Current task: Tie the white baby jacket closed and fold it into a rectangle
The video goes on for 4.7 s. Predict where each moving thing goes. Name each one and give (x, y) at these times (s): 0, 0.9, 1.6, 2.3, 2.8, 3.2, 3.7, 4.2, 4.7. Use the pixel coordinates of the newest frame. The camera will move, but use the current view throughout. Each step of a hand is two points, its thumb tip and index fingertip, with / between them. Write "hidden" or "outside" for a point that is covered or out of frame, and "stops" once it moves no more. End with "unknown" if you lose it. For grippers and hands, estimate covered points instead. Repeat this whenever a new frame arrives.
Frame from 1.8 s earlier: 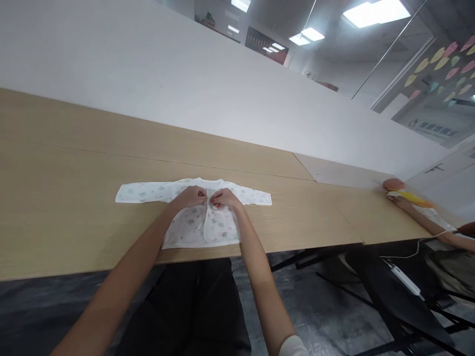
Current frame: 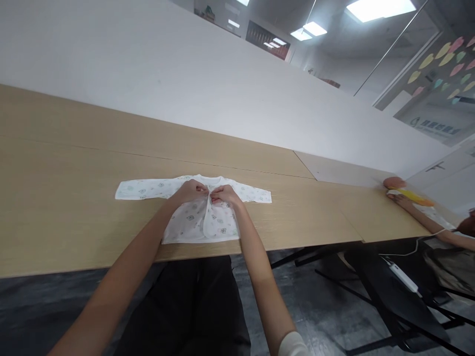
left hand: (208, 193)/(206, 196) (206, 198)/(207, 194) (206, 193)/(212, 189) (207, 200)/(211, 201) (212, 203)/(212, 203) (212, 201)/(213, 203) (212, 202)/(211, 200) (211, 201)/(208, 200) (213, 201)/(214, 198)
right hand: (210, 197)/(211, 197) (213, 196)/(212, 198) (218, 193)/(220, 194) (210, 202)/(213, 204) (215, 202)/(216, 202) (216, 201)/(213, 197) stops

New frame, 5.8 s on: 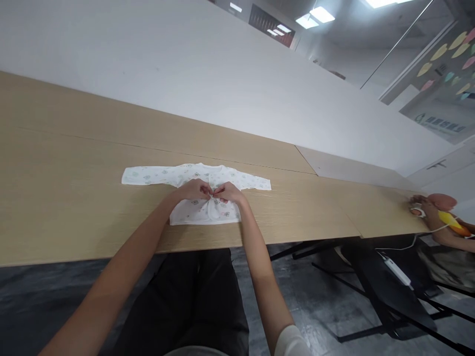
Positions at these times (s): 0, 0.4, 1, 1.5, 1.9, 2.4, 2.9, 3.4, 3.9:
left hand: (210, 198)/(211, 196) (210, 199)/(213, 195) (209, 184)/(208, 186) (207, 186)/(209, 183) (207, 188)/(211, 182) (211, 188)/(213, 181) (207, 184)/(205, 175) (201, 179)/(196, 170) (162, 170)/(150, 167)
right hand: (215, 197)/(214, 198) (215, 197)/(212, 198) (213, 193)/(215, 194) (211, 222)/(208, 220) (213, 220)/(211, 222) (212, 221)/(212, 223) (219, 188)/(224, 178) (231, 179)/(236, 174) (260, 185)/(267, 182)

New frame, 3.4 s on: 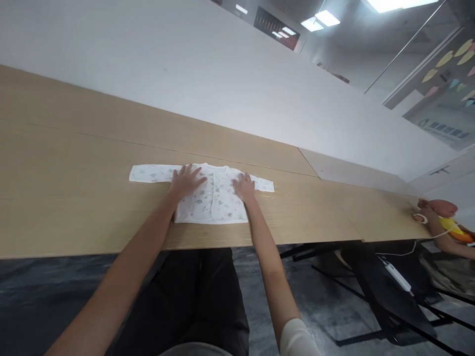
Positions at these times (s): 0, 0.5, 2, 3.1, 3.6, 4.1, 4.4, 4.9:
white patterned baby jacket: (212, 193) (211, 192) (213, 182) (209, 191) stops
left hand: (205, 178)/(200, 169) (167, 169)/(156, 166) (193, 156)/(185, 151) (145, 193)/(155, 188) (131, 197)/(141, 187) (132, 189)/(137, 186) (136, 192)/(138, 187) (136, 192)/(138, 188)
right hand: (235, 180)/(240, 175) (263, 186)/(269, 184) (249, 162)/(252, 163) (263, 208)/(258, 205) (280, 203)/(280, 201) (284, 199)/(285, 196) (264, 185)/(262, 181) (215, 190)/(210, 185)

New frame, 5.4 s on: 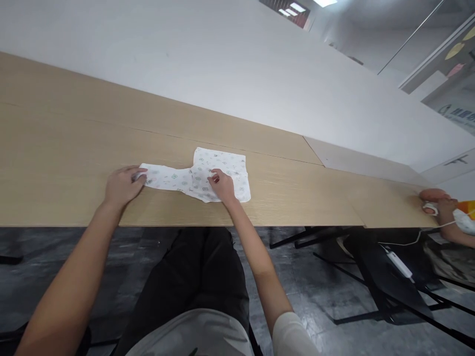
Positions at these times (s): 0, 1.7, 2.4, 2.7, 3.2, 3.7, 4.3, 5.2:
left hand: (145, 175)/(145, 171) (223, 182)/(233, 178) (197, 195)/(201, 185) (197, 195)/(202, 185) (185, 194)/(194, 185) (193, 194)/(197, 195) (199, 157)/(195, 154) (188, 165)/(186, 158)

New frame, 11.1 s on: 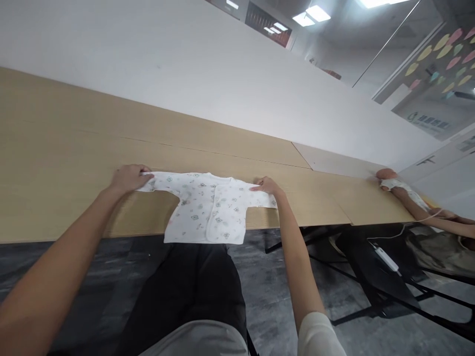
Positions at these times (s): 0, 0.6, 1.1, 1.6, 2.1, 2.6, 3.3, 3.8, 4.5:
white patterned baby jacket: (208, 207) (208, 192) stops
left hand: (152, 176)/(149, 174) (148, 164)/(145, 163) (210, 171)/(213, 172) (210, 173)/(214, 174) (213, 167)/(217, 169) (215, 172)/(217, 168) (210, 185)/(211, 186) (212, 182)/(209, 186) (213, 181)/(213, 183)

